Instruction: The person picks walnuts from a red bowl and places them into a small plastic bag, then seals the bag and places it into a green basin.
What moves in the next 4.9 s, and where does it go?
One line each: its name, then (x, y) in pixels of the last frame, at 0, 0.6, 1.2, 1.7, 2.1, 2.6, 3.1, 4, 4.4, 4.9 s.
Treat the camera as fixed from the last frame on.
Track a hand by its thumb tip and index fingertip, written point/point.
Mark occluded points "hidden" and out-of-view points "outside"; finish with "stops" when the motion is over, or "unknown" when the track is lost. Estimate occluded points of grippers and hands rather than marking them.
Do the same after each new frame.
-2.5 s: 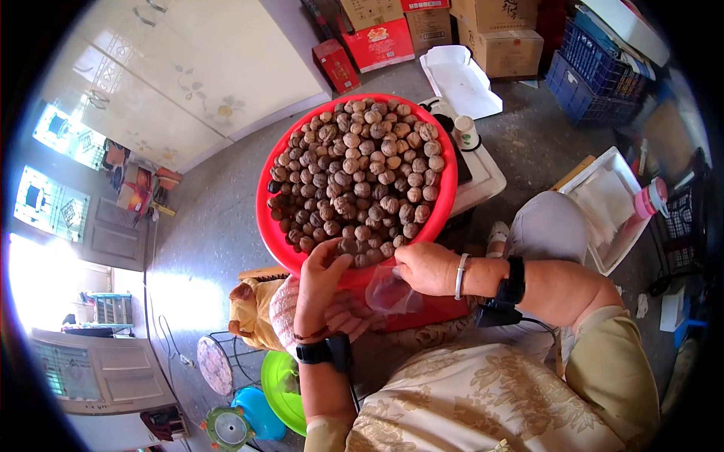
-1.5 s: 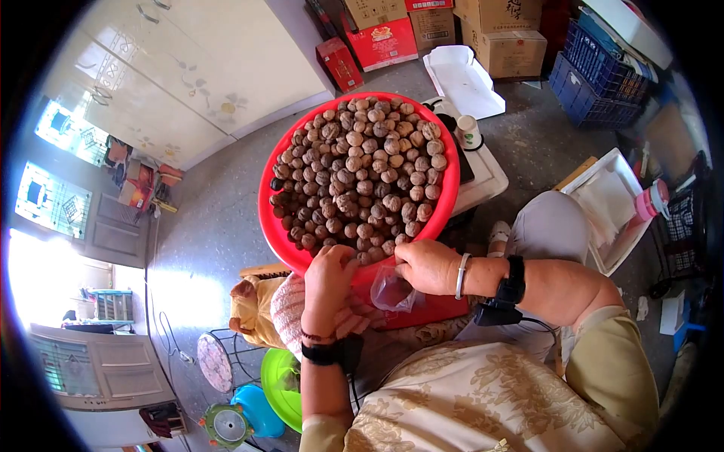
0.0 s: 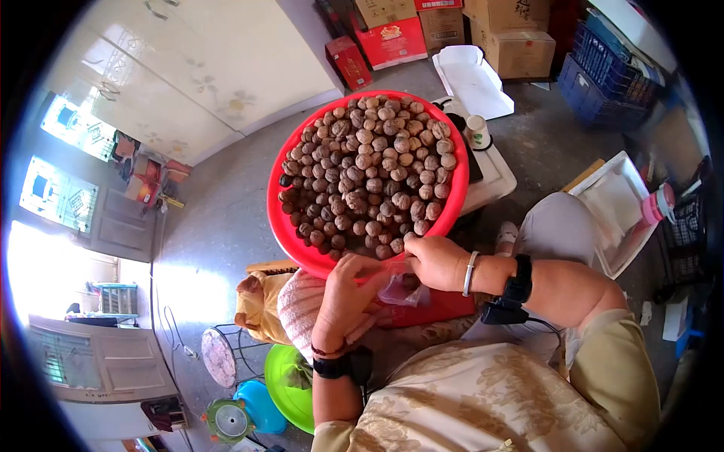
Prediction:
brown walnut: hidden hidden (333, 241) (345, 237) (363, 242) (383, 266) hidden hidden hidden hidden
brown walnut: hidden hidden hidden hidden hidden hidden (368, 256) (367, 254) (389, 274) hidden
left hand: (381, 274)/(377, 262) (321, 242)/(318, 223) (321, 242)/(326, 232) (343, 240)/(342, 228) (367, 243)/(362, 227) (385, 270)/(382, 250) (364, 252)/(359, 244) (366, 260)/(362, 241) (384, 278)/(383, 257) (373, 244)/(367, 226)

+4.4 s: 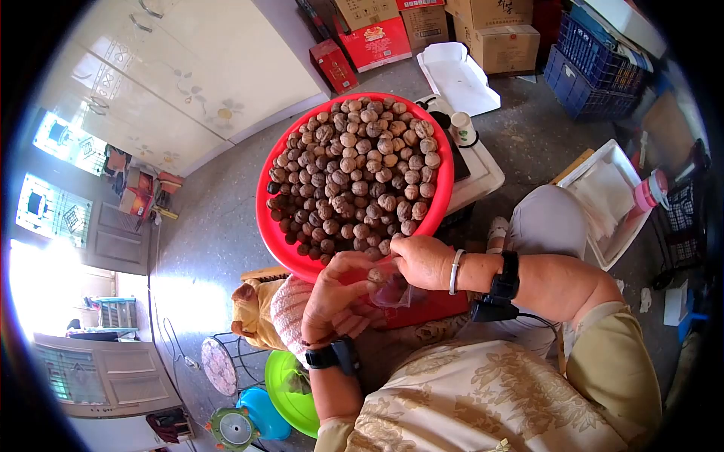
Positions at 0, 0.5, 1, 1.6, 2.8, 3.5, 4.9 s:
brown walnut: hidden hidden (361, 231) (370, 255) hidden hidden hidden
left hand: (372, 280)/(370, 260) (360, 247)/(354, 230) (363, 235)/(353, 218) (368, 257)/(367, 245) (347, 210)/(326, 195) (344, 235)/(338, 221) (344, 231)/(344, 217)

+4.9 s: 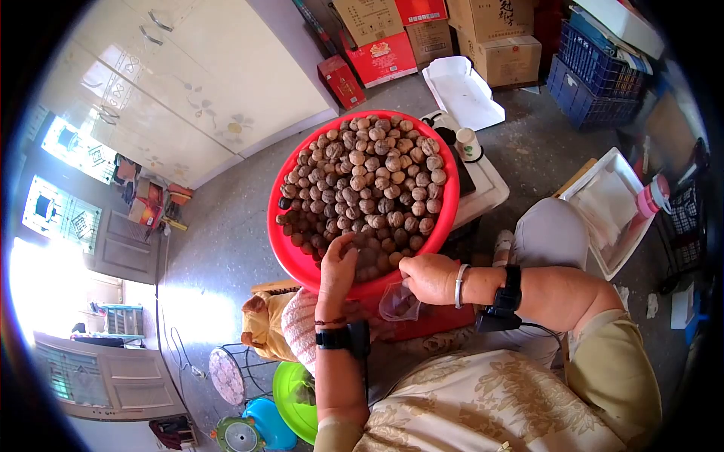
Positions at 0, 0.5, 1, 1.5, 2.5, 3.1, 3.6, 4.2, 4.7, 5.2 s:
left hand: (354, 246)/(354, 233) (350, 243)/(349, 238) (348, 251)/(349, 247) (374, 280)/(370, 271) (391, 293)/(382, 281) (390, 301)/(382, 300) (377, 291)/(373, 284) (330, 270)/(327, 263) (354, 279)/(350, 275) (382, 290)/(375, 281)

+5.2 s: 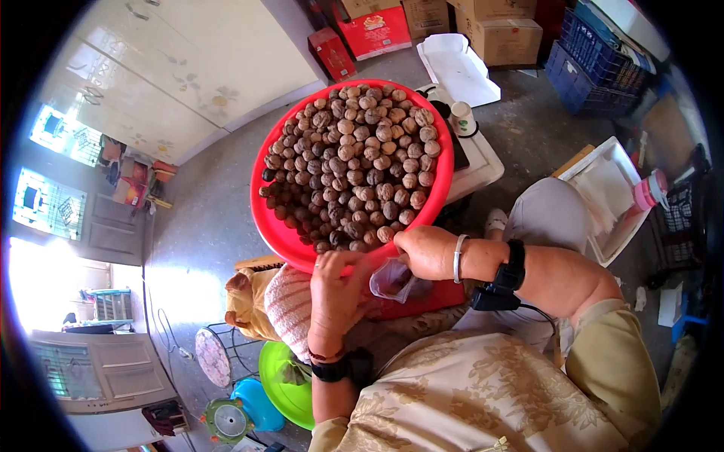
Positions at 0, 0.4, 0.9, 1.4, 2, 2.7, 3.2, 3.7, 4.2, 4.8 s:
dark walnut: hidden (335, 236) (342, 241) (386, 274) hidden hidden hidden hidden hidden hidden
brown walnut: hidden hidden hidden hidden (348, 231) (343, 228) (372, 261) hidden hidden hidden
brown walnut: hidden hidden hidden hidden hidden hidden hidden hidden (334, 216) (353, 240)
left hand: (370, 266)/(363, 257) (340, 238)/(329, 225) (343, 248)/(339, 228) (379, 277)/(374, 255) (355, 234)/(342, 218) (341, 229)/(341, 218) (369, 262)/(371, 246) (340, 224)/(336, 211) (339, 214)/(331, 203) (349, 237)/(353, 229)

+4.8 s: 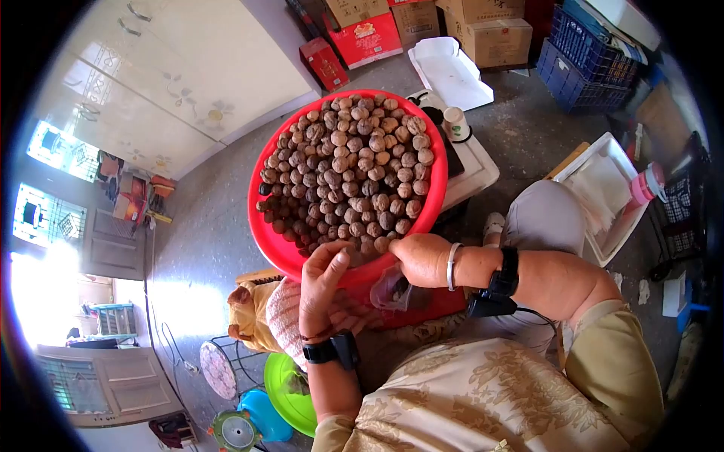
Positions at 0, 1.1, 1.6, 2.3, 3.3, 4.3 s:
left hand: (345, 250)/(349, 242) (323, 254)/(320, 251) (311, 257)/(319, 254) (374, 288)/(362, 281) (366, 300)/(365, 300) (353, 254)/(341, 253)
right hand: (398, 262)/(399, 256) (397, 263)/(402, 257) (404, 261)/(400, 256) (395, 261)/(400, 256) (394, 281)/(394, 273) (391, 271)/(392, 264)

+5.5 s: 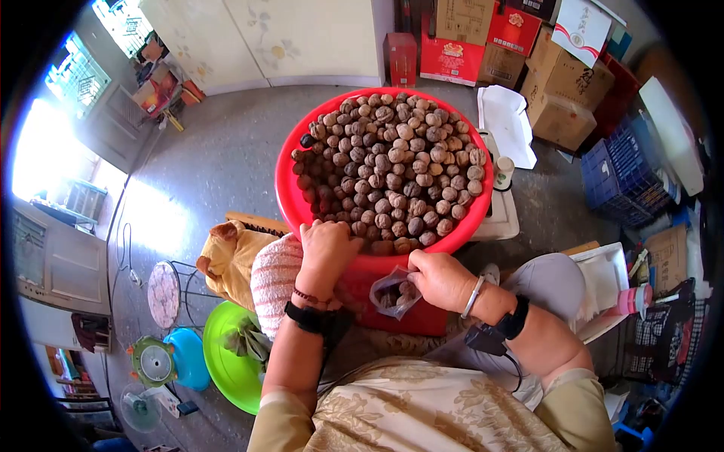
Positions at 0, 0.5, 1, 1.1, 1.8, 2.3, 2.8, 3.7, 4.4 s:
brown walnut: hidden (351, 237) (396, 290) hidden hidden hidden hidden hidden hidden
brown walnut: hidden hidden hidden hidden hidden (390, 255) (395, 285) hidden hidden
left hand: (356, 239)/(344, 236) (367, 240)/(355, 235) (384, 274)/(384, 259) (377, 262)/(374, 250) (388, 245)/(378, 238) (386, 257)/(382, 244) (385, 277)/(385, 260) (360, 229)/(354, 216) (371, 256)/(361, 241)

